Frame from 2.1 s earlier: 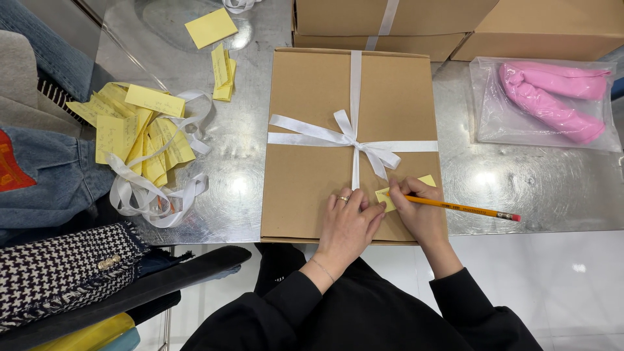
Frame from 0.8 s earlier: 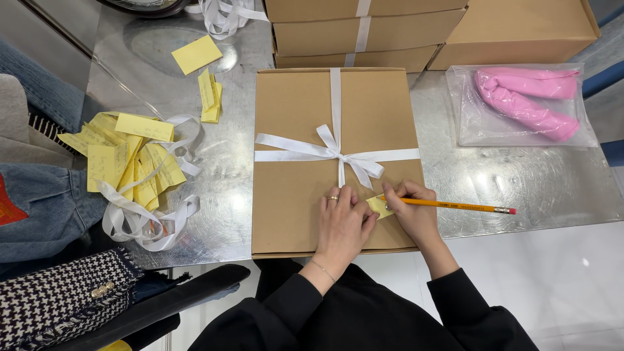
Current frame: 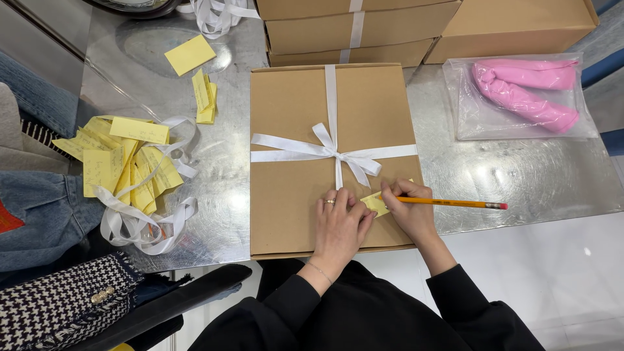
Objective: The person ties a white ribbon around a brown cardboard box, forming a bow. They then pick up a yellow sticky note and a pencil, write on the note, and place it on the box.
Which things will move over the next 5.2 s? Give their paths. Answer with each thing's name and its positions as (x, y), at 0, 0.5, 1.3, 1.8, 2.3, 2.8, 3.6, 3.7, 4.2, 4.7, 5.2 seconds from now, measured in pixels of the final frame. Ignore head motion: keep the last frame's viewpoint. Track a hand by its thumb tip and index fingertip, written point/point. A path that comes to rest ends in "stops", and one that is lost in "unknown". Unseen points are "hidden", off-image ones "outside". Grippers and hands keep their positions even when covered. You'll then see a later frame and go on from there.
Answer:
orange pencil with eraser: (448, 202) (448, 203) (448, 204) (459, 209) (452, 199) (452, 200) (452, 202) (453, 201) (465, 195) (453, 187) (451, 189)
yellow sticky note: (379, 202) (380, 202) (380, 201) (384, 201) (383, 201) (383, 202) (383, 201) (383, 201) (385, 190) (380, 193) (379, 194)
left hand: (372, 214)/(361, 219) (372, 213)/(361, 218) (371, 213)/(362, 218) (373, 212)/(363, 218) (372, 214)/(362, 218) (372, 214)/(362, 218) (372, 213)/(362, 218) (372, 212)/(362, 217) (376, 216)/(389, 203) stops
right hand: (386, 186)/(393, 204) (388, 186)/(394, 205) (389, 183)/(396, 203) (401, 178)/(405, 201) (392, 185)/(397, 202) (393, 182)/(399, 202) (394, 179)/(402, 200) (396, 181)/(403, 201) (404, 174)/(410, 194) (391, 177)/(397, 193) (392, 177)/(400, 193)

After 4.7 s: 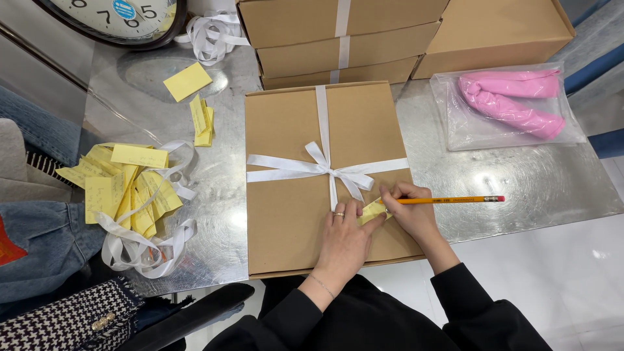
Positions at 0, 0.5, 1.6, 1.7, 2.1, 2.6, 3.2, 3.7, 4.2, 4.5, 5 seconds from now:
orange pencil with eraser: (446, 200) (443, 201) (443, 201) (443, 202) (443, 203) (445, 203) (444, 205) (443, 205) (449, 238) (446, 249) (440, 257)
yellow sticky note: (374, 209) (374, 210) (376, 209) (377, 209) (377, 209) (377, 208) (377, 209) (377, 209) (372, 199) (365, 208) (377, 221)
left hand: (368, 231)/(382, 220) (367, 232)/(382, 220) (368, 231)/(382, 220) (368, 231)/(382, 221) (368, 230)/(382, 220) (367, 230)/(381, 220) (366, 230)/(381, 220) (366, 229)/(382, 220) (366, 226)/(366, 213) (354, 231)/(353, 222) (367, 233)/(374, 229)
right hand: (385, 192)/(392, 207) (386, 192)/(394, 207) (390, 190)/(399, 207) (389, 189)/(398, 207) (391, 188)/(400, 207) (392, 187)/(401, 206) (393, 187)/(402, 207) (391, 186)/(398, 206) (387, 188)/(397, 193) (385, 194)/(386, 202) (387, 199)/(387, 207)

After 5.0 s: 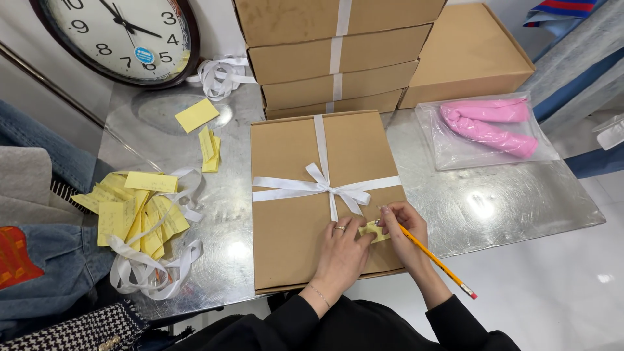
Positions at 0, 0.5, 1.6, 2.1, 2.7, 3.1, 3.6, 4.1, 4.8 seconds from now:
orange pencil with eraser: (435, 259) (434, 252) (430, 250) (424, 234) (426, 236) (427, 235) stops
yellow sticky note: (375, 230) (376, 230) (383, 215) stops
left hand: (367, 242)/(373, 237) (362, 246)/(368, 235) (359, 252)/(367, 239) stops
right hand: (383, 209)/(383, 216) (380, 210)/(389, 213) (369, 222)/(377, 234) (369, 218)/(376, 236) (373, 218)/(378, 236) (373, 218)/(379, 236) (377, 212)/(384, 229) (375, 217)/(382, 233) (380, 215)/(387, 233)

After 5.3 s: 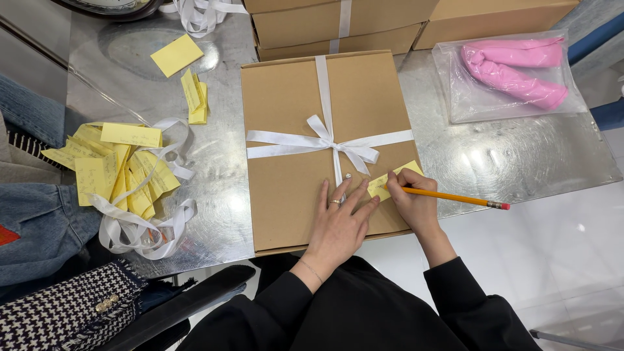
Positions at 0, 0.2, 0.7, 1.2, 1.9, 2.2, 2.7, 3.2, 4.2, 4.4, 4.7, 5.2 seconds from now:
orange pencil with eraser: (449, 197) (449, 197) (449, 197) (449, 197) (451, 196) (447, 198) (474, 192) (463, 206) (456, 199) stops
right hand: (392, 174)/(399, 194) (393, 173)/(398, 194) (395, 174)/(401, 195) (394, 172)/(400, 194) (394, 172)/(400, 193) (393, 170)/(399, 192) (419, 157)/(420, 172) (394, 175)/(399, 189) (396, 176)/(404, 195) stops

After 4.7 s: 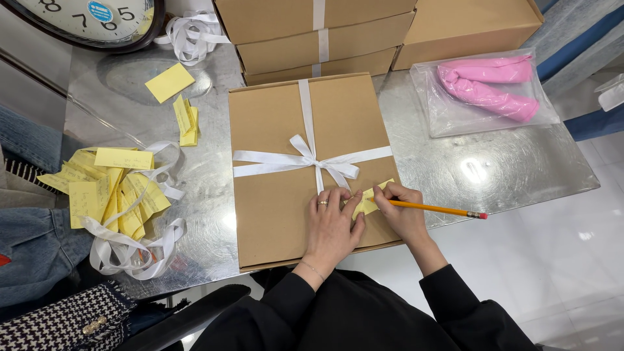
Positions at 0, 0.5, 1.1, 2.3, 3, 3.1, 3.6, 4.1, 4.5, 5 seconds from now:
orange pencil with eraser: (432, 208) (433, 209) (433, 210) (442, 206) (434, 206) (435, 206) (435, 206) (436, 207) (436, 205) (422, 149)
right hand: (377, 188)/(385, 207) (379, 187)/(388, 207) (383, 187)/(390, 208) (382, 179)/(386, 199) (378, 188)/(386, 206) (380, 188)/(387, 206) (382, 186)/(390, 206) (383, 185)/(391, 205) (380, 185)/(386, 203) (420, 164)/(422, 175)

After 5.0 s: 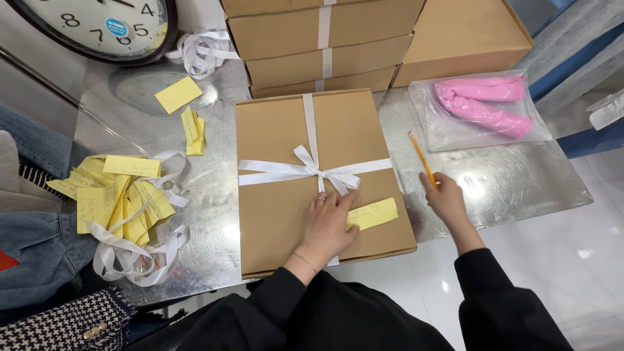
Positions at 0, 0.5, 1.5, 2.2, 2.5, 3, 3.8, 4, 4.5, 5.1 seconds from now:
orange pencil with eraser: (423, 161) (409, 181) stops
yellow sticky note: (371, 214) (375, 185) (352, 137) (321, 171) (319, 159) (318, 167) (311, 186) stops
brown cardboard box with white ribbon bow: (316, 174) (316, 174) (316, 174) (316, 174) (316, 174) (316, 174) (320, 179) (319, 179) (308, 183) (305, 183)
left hand: (354, 231)/(355, 196) (360, 200)/(356, 195) (315, 176)/(319, 169) (318, 170)/(318, 162) (307, 186)/(310, 167) (309, 193)/(312, 178) (249, 249)/(250, 234) (244, 257)/(249, 236) (250, 276)/(249, 255) (250, 251)/(231, 231)
right hand: (421, 176)/(424, 186) (415, 161)/(411, 155) (366, 130)/(370, 117) (330, 164)/(336, 156) (340, 160)/(335, 152) (322, 183)/(318, 174) (404, 218)/(403, 211) (406, 218)/(403, 210) (336, 284)/(402, 230) (363, 262)/(419, 215)

